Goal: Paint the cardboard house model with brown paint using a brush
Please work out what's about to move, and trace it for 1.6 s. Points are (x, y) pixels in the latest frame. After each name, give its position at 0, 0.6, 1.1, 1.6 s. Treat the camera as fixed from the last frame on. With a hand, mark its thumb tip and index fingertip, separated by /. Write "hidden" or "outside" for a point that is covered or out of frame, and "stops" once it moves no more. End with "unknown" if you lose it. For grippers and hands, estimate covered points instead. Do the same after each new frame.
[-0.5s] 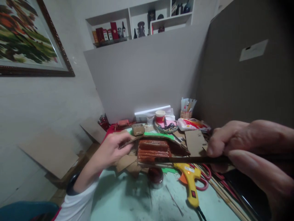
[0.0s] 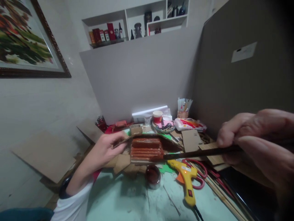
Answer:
brown cardboard house model: (147, 149) (144, 143) (143, 132) (142, 132)
long dark paintbrush: (226, 146) (247, 132) (221, 129) (232, 125)
left hand: (126, 143)/(126, 147) (124, 139)/(124, 142) (120, 135)/(120, 139) (121, 134)/(120, 140)

